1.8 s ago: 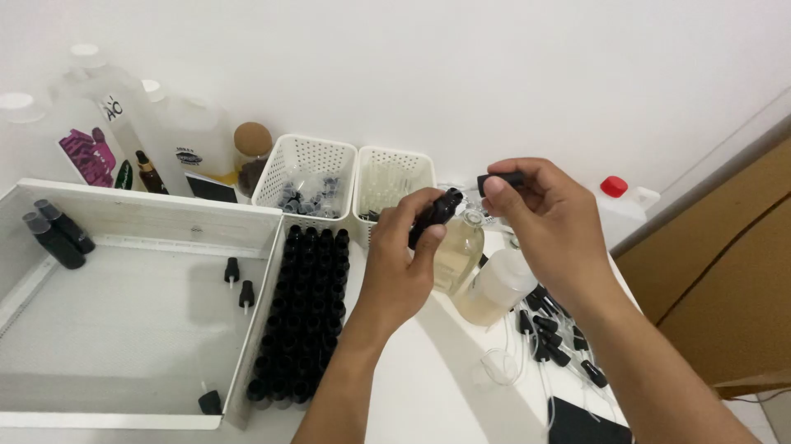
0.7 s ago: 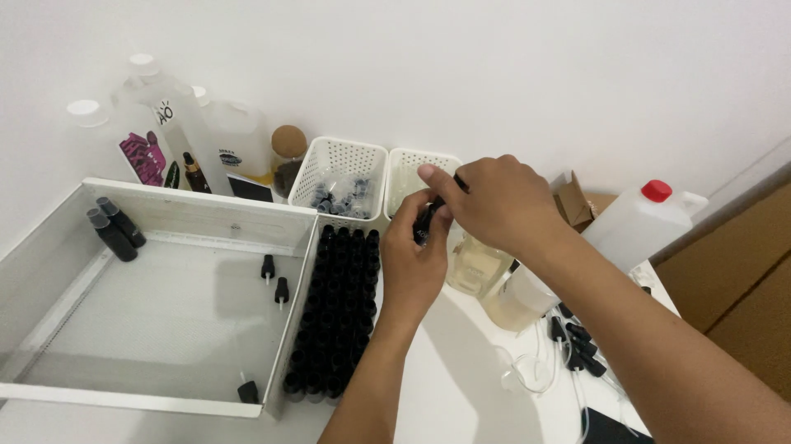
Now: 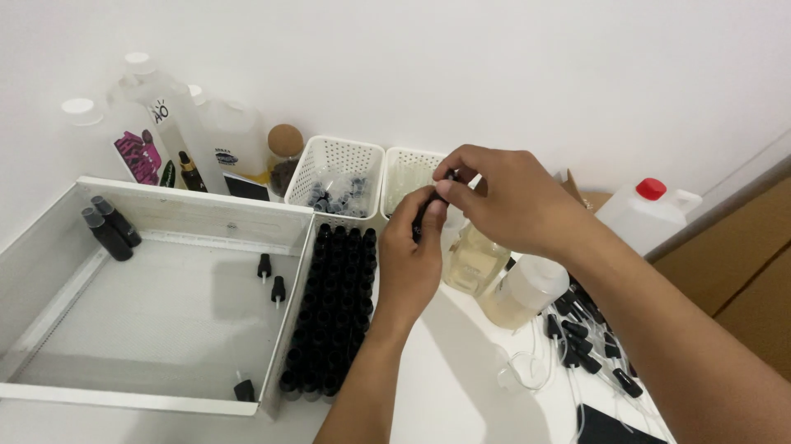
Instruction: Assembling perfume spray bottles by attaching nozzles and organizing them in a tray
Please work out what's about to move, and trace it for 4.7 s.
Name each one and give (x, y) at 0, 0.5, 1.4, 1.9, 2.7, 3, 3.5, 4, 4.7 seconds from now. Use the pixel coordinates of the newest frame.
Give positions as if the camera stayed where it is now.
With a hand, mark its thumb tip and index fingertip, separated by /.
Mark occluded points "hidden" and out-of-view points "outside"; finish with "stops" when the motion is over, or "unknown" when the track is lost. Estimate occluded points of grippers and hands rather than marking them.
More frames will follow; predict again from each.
small black bottle: (424, 217) (439, 227) (451, 234) (437, 233) hidden hidden (454, 211) (484, 218) (483, 211)
black spray nozzle: (450, 179) (446, 180) (448, 173) (437, 176) (443, 176) (442, 176) (440, 173) (492, 178) (469, 169)
left hand: (436, 201)/(445, 190) (427, 199)/(448, 193) (443, 209)/(468, 211) (427, 208)/(452, 211) (461, 217)/(438, 193) (471, 222)/(440, 193) (445, 209)/(419, 181) (364, 184)/(357, 192) (347, 192)/(351, 189)
right hand: (449, 183)/(444, 177) (436, 192)/(431, 182) (447, 170)/(424, 175) (446, 175)/(423, 192) (421, 180)/(408, 193) (419, 179)/(408, 194) (468, 225)/(449, 208) (474, 229)/(489, 218) (493, 224)/(482, 197)

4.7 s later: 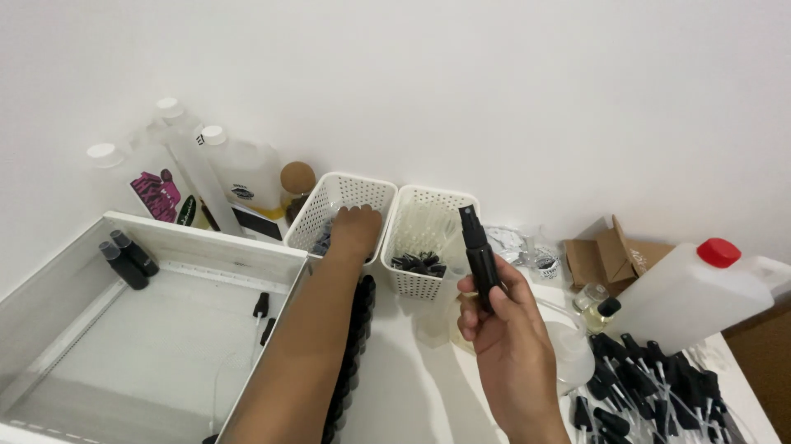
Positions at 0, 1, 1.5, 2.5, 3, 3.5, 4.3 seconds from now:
small black bottle: (484, 276) (450, 285) (465, 290) (361, 291) (205, 248) hidden hidden
black spray nozzle: (471, 226) (432, 241) (456, 247) (360, 246) (192, 193) hidden hidden
small clear cap: hidden (429, 203) (454, 238) (361, 232) (188, 183) hidden hidden
left hand: (365, 230)/(370, 226) (434, 199)/(439, 184) (453, 239)/(463, 221) (363, 213)/(381, 226) (199, 185)/(206, 196) (141, 256)/(149, 244) (136, 252)/(148, 246)
right hand: (495, 295)/(487, 259) (466, 305)/(455, 268) (475, 309)/(471, 269) (495, 317)/(506, 292) (501, 324)/(496, 296) (471, 323)/(456, 304) (457, 323)/(440, 312)

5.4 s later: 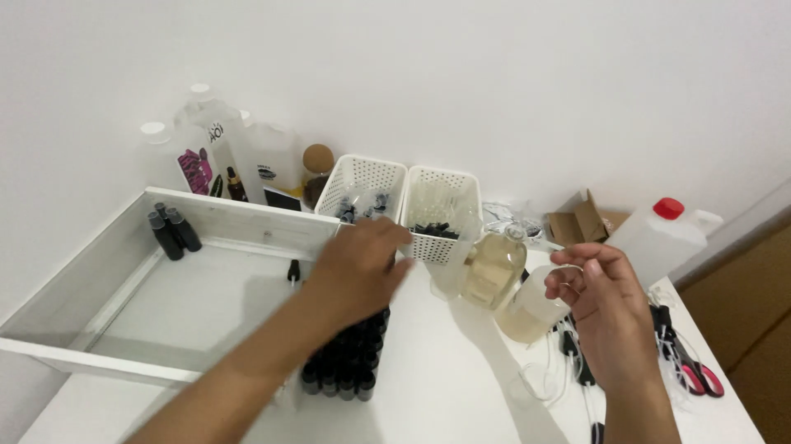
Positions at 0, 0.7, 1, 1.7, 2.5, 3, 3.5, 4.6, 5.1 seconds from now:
translucent plastic squeeze bottle: (534, 308) (555, 300) (561, 289) (565, 269) stops
glass bottle of yellowish liquid: (492, 269) (492, 269) (492, 269) (499, 265) (490, 295) (502, 301) (505, 294) (515, 297) (516, 299)
left hand: (407, 262)/(408, 246) (448, 301)/(436, 276) (453, 303)/(441, 285) (446, 306)/(437, 292) (444, 314)/(436, 294) stops
right hand: (592, 265)/(575, 253) (542, 297)/(570, 264) (558, 293)/(573, 252) (495, 273)/(536, 236) (475, 303)/(514, 261) (493, 310)/(539, 266) (482, 290)/(502, 242) (483, 289)/(494, 238) (484, 289)/(491, 238)

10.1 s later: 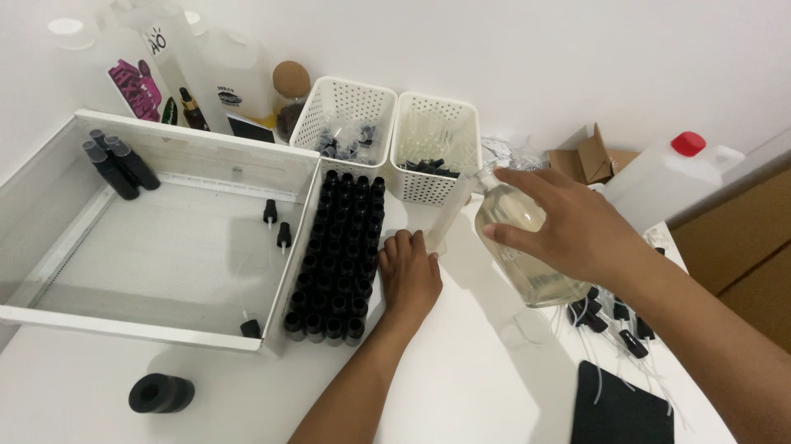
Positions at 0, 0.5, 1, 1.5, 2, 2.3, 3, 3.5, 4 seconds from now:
translucent plastic squeeze bottle: hidden hidden (578, 210) (578, 210) (578, 210) (578, 210) (559, 230) (571, 244) (555, 248)
glass bottle of yellowish liquid: (524, 243) (524, 242) (508, 242) (491, 221) (493, 209) (496, 207) stops
right hand: (488, 232)/(497, 174) (485, 229)/(497, 173) (482, 239)/(500, 179) (473, 227)/(509, 182) (498, 215)/(524, 177) (509, 223)/(544, 180) (532, 260)/(582, 218) (525, 272)/(582, 237) (523, 282)/(576, 236)

